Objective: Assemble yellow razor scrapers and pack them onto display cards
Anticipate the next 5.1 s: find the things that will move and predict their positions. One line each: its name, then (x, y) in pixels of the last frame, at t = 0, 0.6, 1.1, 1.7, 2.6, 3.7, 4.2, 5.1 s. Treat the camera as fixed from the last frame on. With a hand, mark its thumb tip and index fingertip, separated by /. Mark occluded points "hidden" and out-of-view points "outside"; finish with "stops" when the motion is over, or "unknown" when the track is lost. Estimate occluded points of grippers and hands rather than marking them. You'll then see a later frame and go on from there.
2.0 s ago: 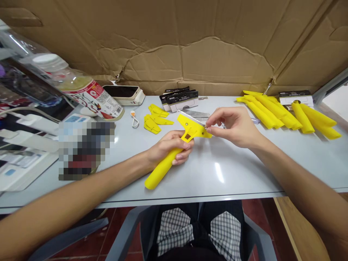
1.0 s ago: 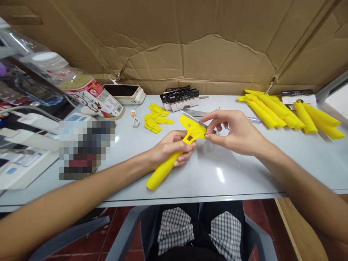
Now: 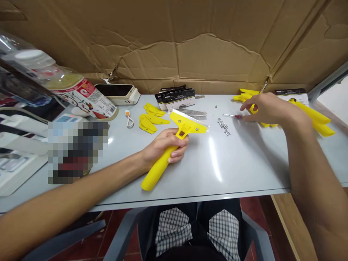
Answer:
clear screwdriver with red collar: (241, 117) (226, 114) (215, 120) (216, 119) (214, 124) (217, 120) stops
right hand: (241, 119)/(242, 112) (223, 119)/(221, 117) (217, 123)/(211, 123) (217, 121)/(212, 123) (220, 124)/(215, 130) (221, 122)/(219, 118) (220, 120)/(224, 119) (223, 123)/(221, 122)

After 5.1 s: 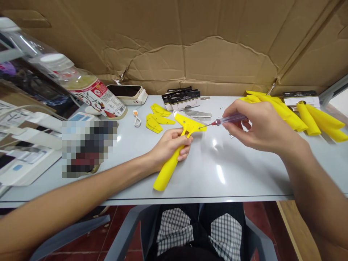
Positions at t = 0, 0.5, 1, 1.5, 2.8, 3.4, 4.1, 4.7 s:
yellow razor scraper: (177, 149) (178, 149) (178, 150) (178, 150) (179, 150) (179, 150) (182, 148) (194, 153)
clear screwdriver with red collar: (223, 121) (225, 123) (223, 123) (223, 122) (224, 125) (224, 125) (224, 133) (241, 114)
left hand: (195, 142)/(189, 143) (196, 144)/(188, 143) (195, 143)/(189, 144) (197, 145)/(190, 144) (196, 144)/(190, 144) (198, 144)/(190, 145) (191, 131)/(192, 137) (201, 142)/(193, 125)
right hand: (228, 125)/(226, 123) (228, 129)/(228, 120) (225, 121)/(230, 124) (225, 120)/(228, 123) (223, 123)/(230, 128) (225, 127)/(221, 128) (226, 135)/(214, 132) (242, 118)/(234, 116)

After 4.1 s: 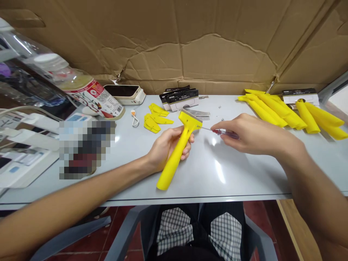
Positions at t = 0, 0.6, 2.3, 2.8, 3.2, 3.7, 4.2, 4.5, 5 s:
yellow razor scraper: (179, 148) (192, 153) (190, 151) (190, 151) (190, 151) (189, 151) (189, 151) stops
clear screwdriver with red collar: (222, 132) (240, 113) (236, 123) (232, 121) stops
small silver screw: hidden hidden hidden hidden hidden hidden (230, 123) (211, 125) (203, 132)
left hand: (189, 130)/(190, 137) (198, 141)/(191, 125) (197, 137)/(196, 134) (198, 137)/(195, 135) (197, 137)/(195, 135) (198, 137)/(196, 135) (199, 138)/(195, 135) (199, 140)/(196, 138) (203, 146)/(197, 140)
right hand: (224, 134)/(212, 131) (240, 117)/(233, 115) (235, 116)/(231, 118) (236, 127)/(233, 129) unknown

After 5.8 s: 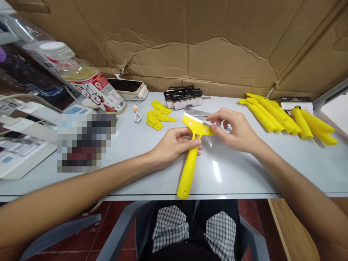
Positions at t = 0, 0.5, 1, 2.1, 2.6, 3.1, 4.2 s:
yellow razor scraper: (192, 152) (185, 146) (183, 147) (184, 145) (184, 145) (185, 149) (190, 155)
small silver screw: hidden hidden hidden hidden hidden (230, 131) (206, 132)
left hand: (204, 142)/(200, 138) (200, 143)/(192, 118) (194, 145)/(205, 136) (196, 133)/(196, 122) (196, 134)/(196, 121) (197, 136)/(199, 127) (203, 144)/(204, 136)
right hand: (215, 128)/(206, 124) (210, 132)/(209, 122) (207, 133)/(207, 125) (238, 136)/(236, 139) (234, 137)/(243, 137) (231, 131)/(234, 134) (208, 131)/(208, 134)

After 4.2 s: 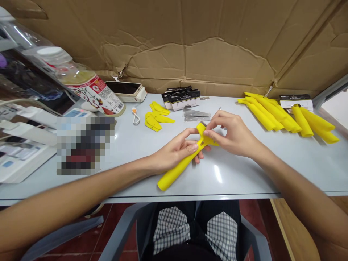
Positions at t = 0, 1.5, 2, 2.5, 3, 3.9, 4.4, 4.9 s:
yellow razor scraper: (189, 156) (189, 155) (189, 155) (187, 152) (186, 151) stops
clear screwdriver with red collar: (232, 122) (232, 122) (232, 122) (232, 122) (233, 123) (221, 123) stops
small silver screw: (204, 133) (204, 135) (202, 133) (200, 129) (198, 127) stops
left hand: (201, 145)/(203, 136) (201, 145)/(202, 139) (201, 145)/(201, 138) (199, 140)/(198, 132) (198, 139)/(196, 130) (196, 138)/(196, 129) stops
right hand: (206, 131)/(206, 134) (206, 132)/(208, 135) (203, 132)/(210, 133) (214, 124)/(217, 128) (235, 127)/(232, 122) (223, 125)/(215, 123) (225, 120)/(214, 125) (221, 123)/(214, 125)

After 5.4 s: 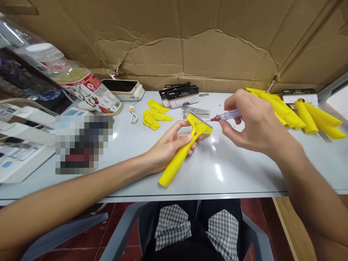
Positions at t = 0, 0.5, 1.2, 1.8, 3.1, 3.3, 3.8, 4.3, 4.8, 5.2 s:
right hand: (223, 119)/(217, 114) (228, 116)/(218, 119) (227, 119)/(214, 127) (222, 117)/(215, 119) (223, 121)/(221, 112) (223, 119)/(225, 117) (226, 121)/(221, 117) (224, 123)/(220, 114) (221, 116)/(225, 121) (225, 120)/(222, 117)

